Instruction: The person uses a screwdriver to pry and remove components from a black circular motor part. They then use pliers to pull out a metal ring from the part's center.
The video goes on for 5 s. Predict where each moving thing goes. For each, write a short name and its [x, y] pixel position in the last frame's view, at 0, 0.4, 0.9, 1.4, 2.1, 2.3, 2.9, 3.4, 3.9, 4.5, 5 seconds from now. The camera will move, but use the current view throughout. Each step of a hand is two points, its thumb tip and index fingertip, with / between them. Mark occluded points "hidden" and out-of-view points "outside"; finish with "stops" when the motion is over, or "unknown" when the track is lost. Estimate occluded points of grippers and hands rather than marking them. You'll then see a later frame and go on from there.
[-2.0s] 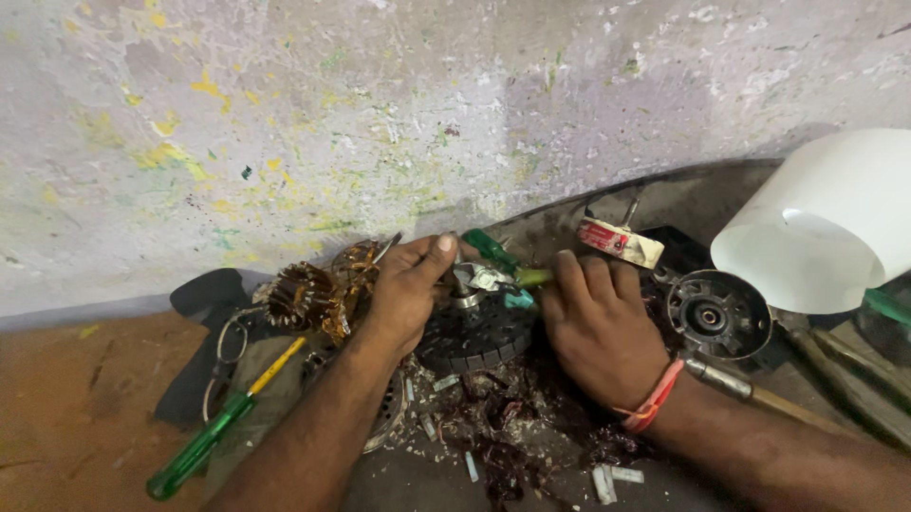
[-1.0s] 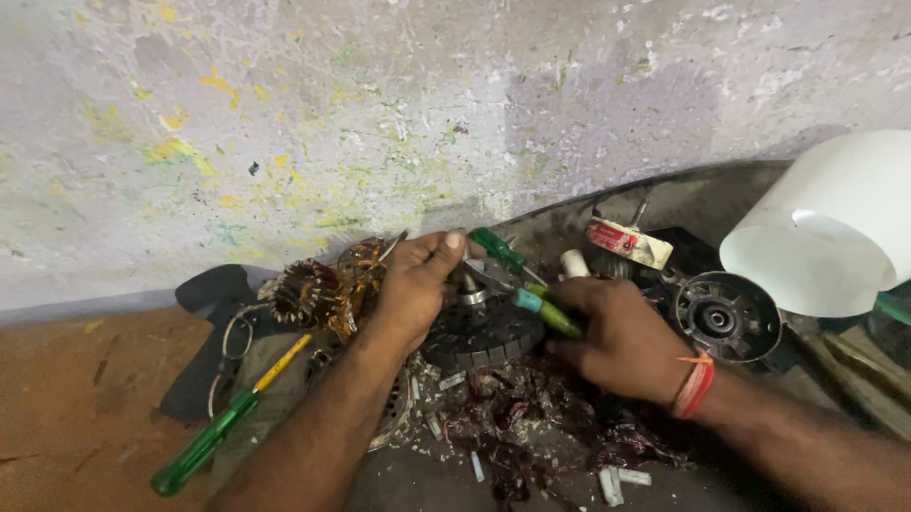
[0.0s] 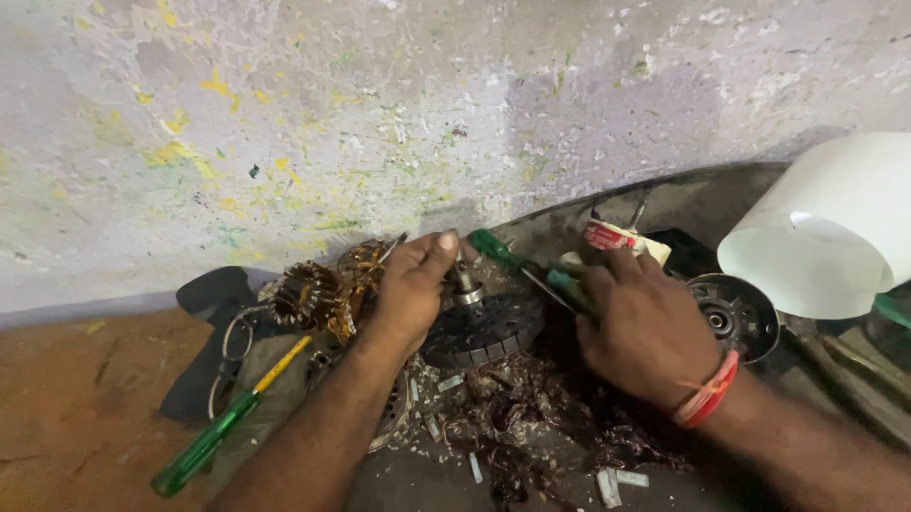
green-handled cutting pliers: [572, 282] [580, 319] stops
green screwdriver with bare steel shaft: [517, 265] [517, 265] [517, 265] [517, 265] [497, 259] [501, 257] [675, 171] [564, 299] [555, 300] [557, 276] [537, 371]
right hand: [581, 317]/[588, 277] [628, 268]/[634, 261] [642, 254]/[620, 250] [572, 252]/[564, 247] [507, 285]/[510, 256] [504, 279]/[514, 247] [618, 212]/[617, 194] [525, 318]/[538, 292] [526, 318]/[529, 296] [521, 305]/[528, 295] [507, 367]/[489, 337]

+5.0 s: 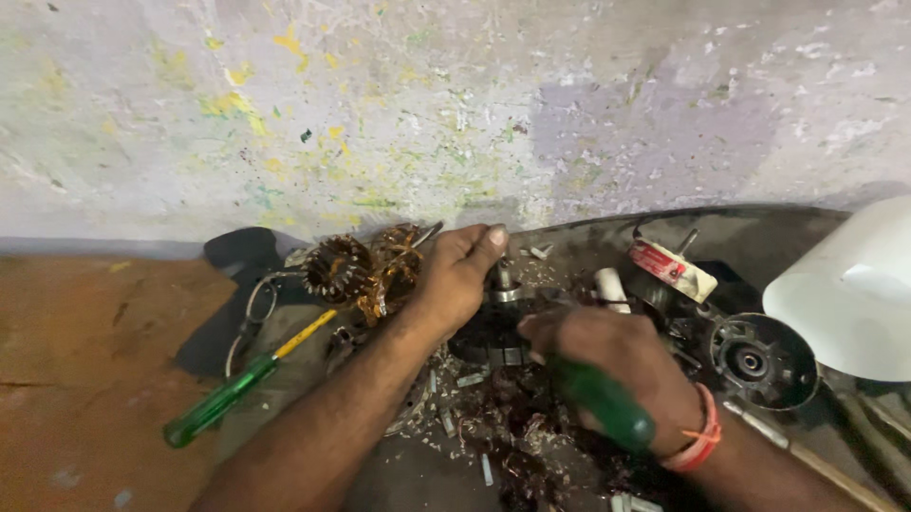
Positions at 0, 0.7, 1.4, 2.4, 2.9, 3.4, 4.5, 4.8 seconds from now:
green screwdriver with bare steel shaft: [581, 381] [626, 306] [606, 376] [566, 438] [613, 357] [584, 422] [568, 431] [675, 324]
left hand: [497, 234]/[513, 260] [501, 237]/[514, 262] [503, 237]/[516, 262] [510, 244]/[511, 268] [505, 244]/[516, 264] [507, 244]/[517, 258] [505, 245]/[515, 263] [506, 251]/[518, 262]
right hand: [547, 372]/[533, 339] [580, 326]/[590, 310] [555, 371]/[551, 355] [541, 428]/[523, 397] [582, 377]/[571, 361] [555, 415]/[527, 371] [545, 411]/[517, 378] [589, 331]/[584, 304]

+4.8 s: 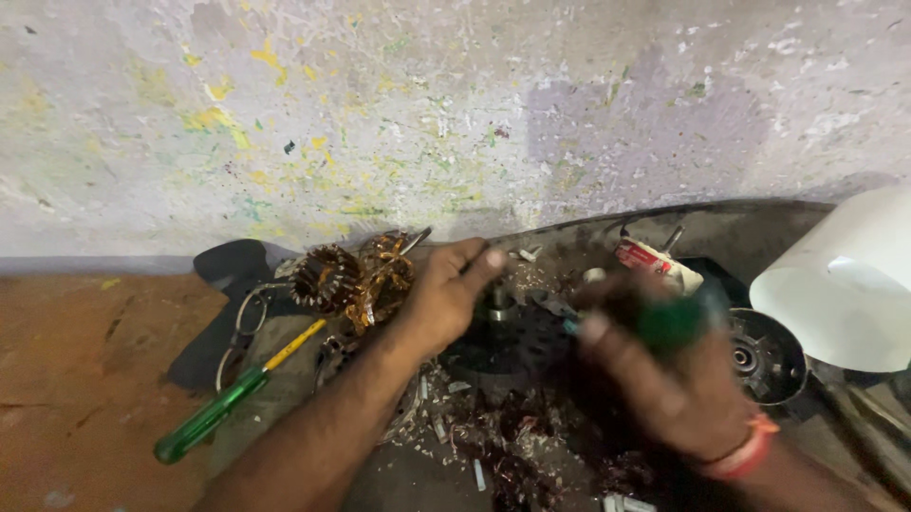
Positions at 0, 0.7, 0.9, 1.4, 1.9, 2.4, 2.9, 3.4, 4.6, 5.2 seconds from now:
black circular motor stator with metal shaft: [504, 338] [505, 363] [499, 365] [503, 364] [500, 362] [506, 347] [496, 323] [500, 313] [497, 313] [504, 312]
green-handled cutting pliers: [569, 323] [569, 323] [569, 323] [569, 323] [569, 323] [569, 323] [597, 324] [716, 290] [549, 260] [555, 269]
green screwdriver with bare steel shaft: [662, 323] [548, 299] hidden hidden hidden [561, 310] stops
left hand: [498, 254]/[512, 264] [525, 274]/[531, 270] [525, 279]/[531, 274] [518, 272]/[524, 285] [516, 270]/[525, 278] [505, 259]/[515, 274] [479, 232]/[495, 244] [475, 225]/[491, 241] [474, 224]/[489, 232] [481, 227]/[495, 238]
right hand: [580, 331]/[575, 304] [525, 325]/[547, 301] [514, 308]/[531, 296] [522, 303]/[534, 295] [518, 308]/[534, 305] [603, 325]/[601, 288] [616, 385]/[602, 322] [777, 333]/[742, 293] [599, 288]/[573, 247] [596, 294]/[583, 254]

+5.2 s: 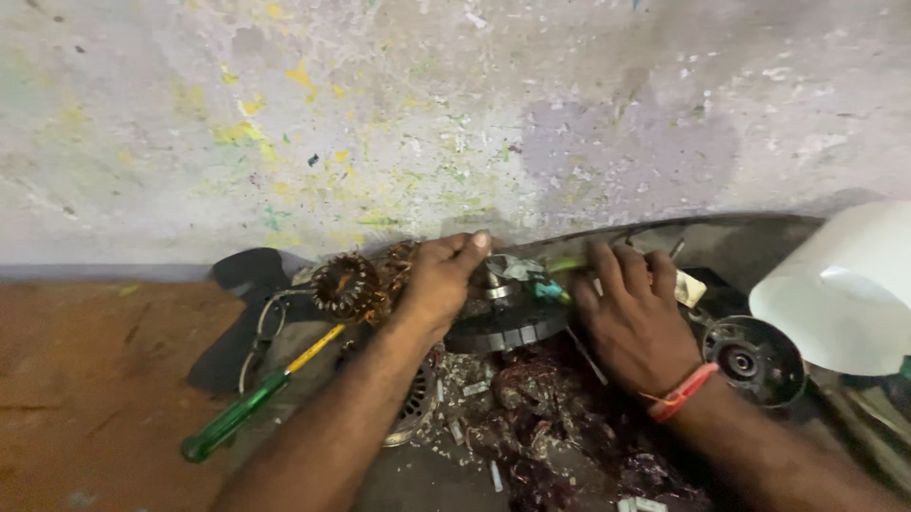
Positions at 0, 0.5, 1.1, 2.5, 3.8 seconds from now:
black circular motor stator with metal shaft: [505, 321] [500, 330] [501, 336] [512, 310] [515, 303]
green-handled cutting pliers: [555, 279] [558, 291] [568, 306] [615, 283] [602, 303]
left hand: [483, 240]/[495, 250] [484, 243]/[500, 251] [489, 247]/[506, 256] [495, 281]/[470, 281] [494, 278]/[488, 287]
right hand: [593, 304]/[580, 265] [586, 324]/[573, 292] [588, 351]/[579, 331] [572, 341]/[585, 314] [571, 351]/[564, 321]

